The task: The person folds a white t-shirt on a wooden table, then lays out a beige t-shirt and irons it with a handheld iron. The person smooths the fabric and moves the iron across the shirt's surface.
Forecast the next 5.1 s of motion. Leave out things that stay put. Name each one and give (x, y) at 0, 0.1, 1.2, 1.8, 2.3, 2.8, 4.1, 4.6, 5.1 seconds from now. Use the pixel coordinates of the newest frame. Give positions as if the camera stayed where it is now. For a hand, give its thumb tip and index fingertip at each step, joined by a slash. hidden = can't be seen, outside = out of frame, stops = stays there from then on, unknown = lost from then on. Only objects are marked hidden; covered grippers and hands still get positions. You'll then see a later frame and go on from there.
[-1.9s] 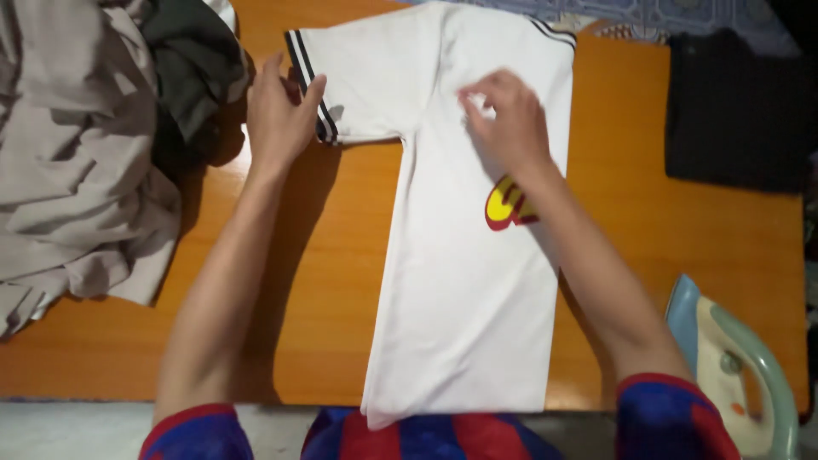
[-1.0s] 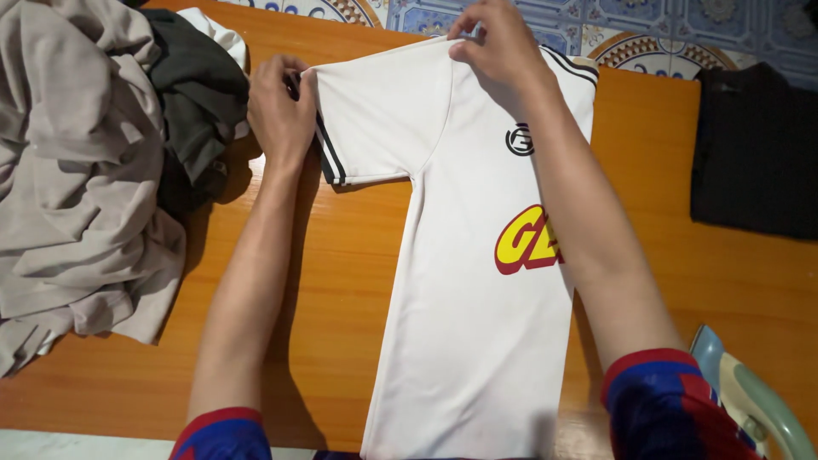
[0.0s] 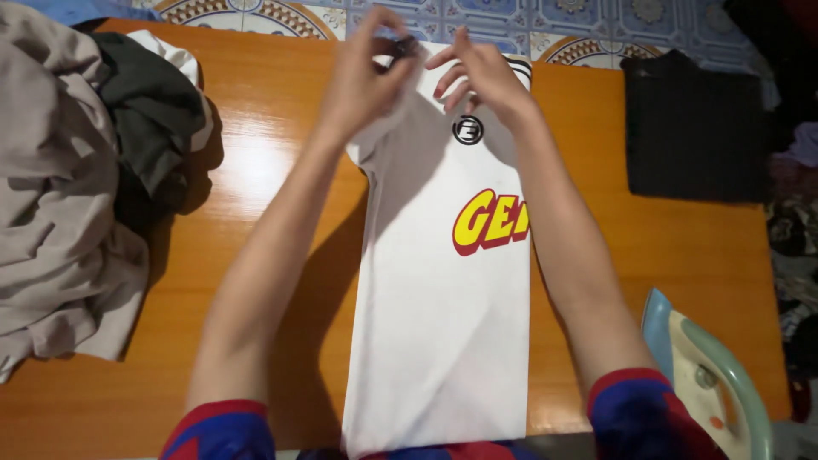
white t-shirt with black trim: (445, 243) (443, 242) (440, 242) (442, 238) (445, 241) (445, 237) (447, 231) (442, 229) (431, 209)
left hand: (420, 55)/(404, 38) (458, 84)/(458, 60) (417, 182)/(433, 146) (400, 184)/(426, 183) (408, 179)/(425, 168) (416, 185)/(429, 176) (428, 181)/(436, 144) (400, 113)/(382, 105) (387, 80)/(363, 54)
right hand: (460, 26)/(428, 70) (481, 19)/(423, 60) (482, 111)/(483, 99) (472, 127)/(477, 93) (455, 189)/(458, 182) (482, 126)/(493, 115) (481, 139)/(484, 111) (509, 104)/(513, 98) (502, 67)/(512, 53)

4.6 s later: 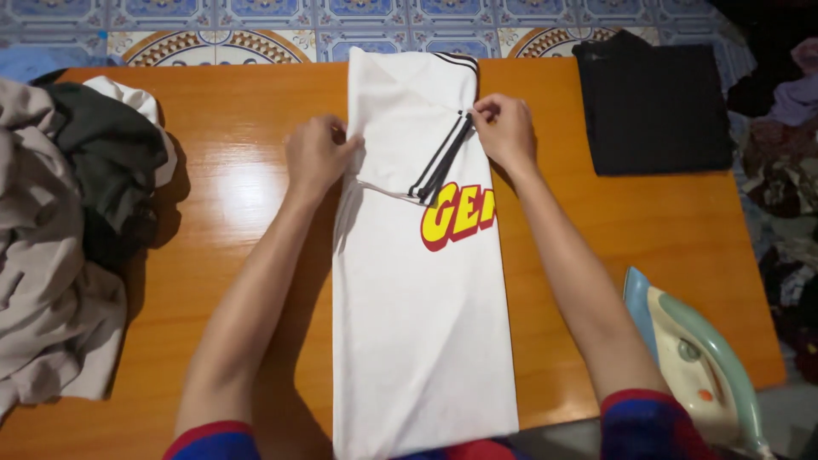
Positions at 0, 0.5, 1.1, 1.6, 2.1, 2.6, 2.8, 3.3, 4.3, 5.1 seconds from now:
white t-shirt with black trim: (419, 245) (404, 227) (414, 234) (407, 240) (403, 238) (412, 266) (415, 271) (412, 257) (414, 207) (415, 214)
left hand: (363, 138)/(345, 132) (345, 108)/(319, 86) (369, 278)/(380, 246) outside/(367, 406) (349, 419)/(353, 403) (369, 451)/(364, 432) outside/(362, 443) (342, 388)/(344, 365) (340, 220)/(326, 217) (357, 324)/(363, 315)
right hand: (469, 116)/(472, 110) (456, 83)/(463, 69) (464, 232)/(449, 203) (470, 424)/(446, 363) (500, 401)/(479, 387) (507, 417)/(504, 408) (511, 427)/(500, 418) (533, 365)/(528, 354) (486, 199)/(487, 189) (502, 301)/(493, 293)

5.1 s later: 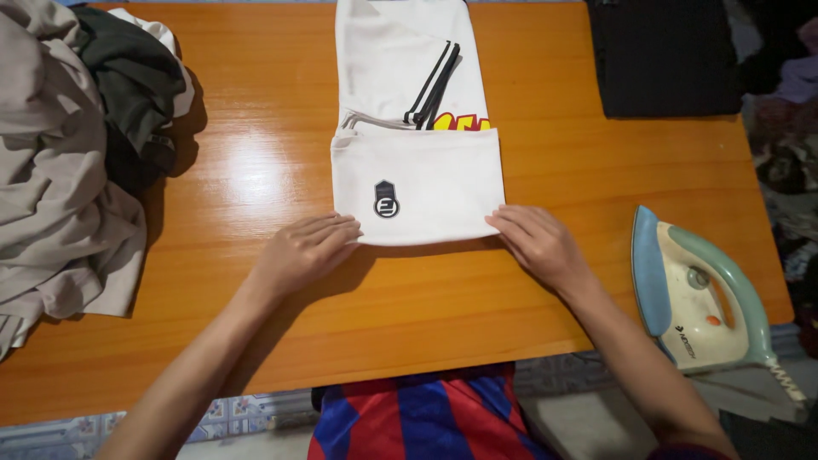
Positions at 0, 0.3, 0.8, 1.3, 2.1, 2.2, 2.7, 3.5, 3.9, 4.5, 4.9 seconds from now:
white t-shirt with black trim: (415, 138) (422, 174) (425, 222) (417, 182) (415, 170) (414, 171) (410, 169) (435, 259) (423, 260) (423, 258) (422, 243)
left hand: (355, 245)/(361, 236) (350, 294)/(348, 289) (339, 183)/(344, 186) (339, 110)/(335, 105) (433, 215)/(423, 171) (432, 213)/(423, 170) (407, 277)/(410, 220) (372, 218)/(356, 238) (367, 178)/(373, 185) (374, 265)/(326, 249) (344, 246)/(334, 221)
right hand: (499, 232)/(490, 222) (530, 283)/(518, 278) (525, 193)/(523, 194) (479, 103)/(480, 101) (428, 137)/(426, 97) (427, 139)/(425, 98) (427, 246)/(419, 196) (490, 230)/(496, 245) (456, 186)/(460, 206) (378, 182)/(379, 159) (407, 166)/(419, 148)

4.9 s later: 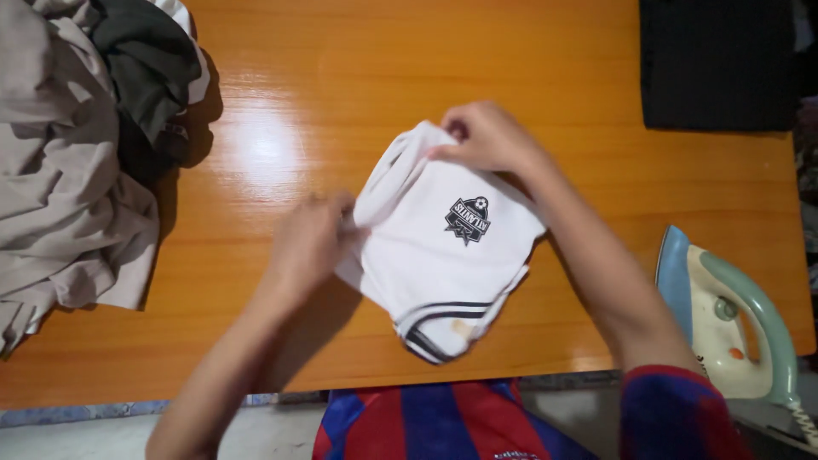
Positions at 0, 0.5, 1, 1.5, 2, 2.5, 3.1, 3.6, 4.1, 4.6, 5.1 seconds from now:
white t-shirt with black trim: (441, 240) (441, 222) (435, 218) (441, 203) (448, 188) (450, 190) (457, 186) (463, 179) (485, 162) (627, 71) (691, 37)
left hand: (360, 239)/(351, 212) (421, 144)/(421, 113) (363, 264)/(325, 279) (359, 179)/(336, 176) (397, 176)/(355, 175) (403, 186)/(365, 178) (402, 181)/(383, 178) (405, 155)/(369, 128) (433, 142)/(421, 113) (567, 36)/outside (638, 4)/outside
right hand: (430, 158)/(443, 140) (522, 206)/(544, 208) (455, 152)/(466, 124) (489, 165)/(512, 162) (503, 177)/(527, 165) (503, 172)/(513, 161) (514, 164)/(517, 157) (519, 157)/(525, 151) (541, 132)/(546, 121) (698, 42)/(698, 27) outside

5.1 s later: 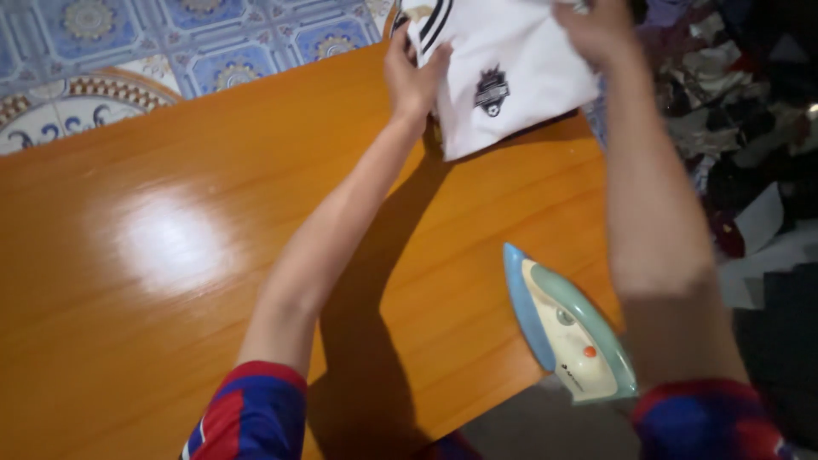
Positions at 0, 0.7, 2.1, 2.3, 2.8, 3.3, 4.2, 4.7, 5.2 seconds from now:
white t-shirt with black trim: (505, 61) (511, 71) (516, 64) (488, 71) (554, 59) stops
beige t-shirt: hidden hidden hidden hidden hidden outside outside (112, 409) (185, 371)
left hand: (446, 46)/(416, 20) (463, 109)/(439, 50) (512, 118)/(509, 72) (484, 127)/(480, 82) (230, 197)/(242, 185) outside outside outside (85, 371)/(41, 340)
right hand: (558, 8)/outside (563, 57)/(577, 40) (517, 43)/(520, 13) (487, 53)/(485, 22) (360, 88)/(357, 81) (104, 226)/(71, 208) (110, 167)/(66, 150) (412, 136)/(385, 125) (348, 198)/(330, 174)

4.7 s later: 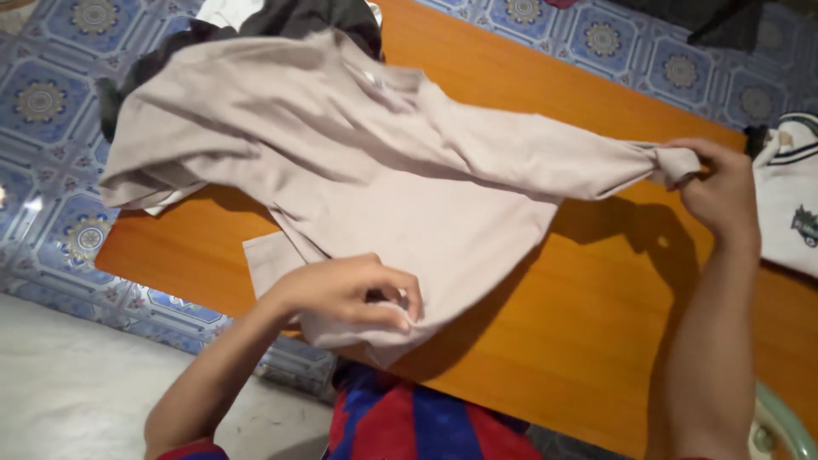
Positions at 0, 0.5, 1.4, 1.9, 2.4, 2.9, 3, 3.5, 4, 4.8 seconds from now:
beige t-shirt: (371, 192) (391, 210) (484, 228) (492, 236) (478, 244) (481, 204) (480, 203) (499, 198) (489, 207) (501, 214)
left hand: (409, 330)/(411, 324) (359, 157)/(363, 116) (388, 104)/(389, 90) (463, 85)/(471, 68) (477, 99)/(476, 87) (487, 11)/(490, 6) (481, 22)/(487, 8) (438, 153)/(453, 125) (604, 277)/(619, 257) (672, 287)/(680, 276)
right hand: (671, 171)/(658, 147) (585, 181)/(591, 153) (811, 291)/(815, 281) (735, 243)/(724, 200) (633, 166)/(645, 160) (652, 92)/(662, 92) (652, 90)/(663, 93) (714, 198)/(734, 184) (727, 253)/(737, 258) (767, 222)/(804, 219)

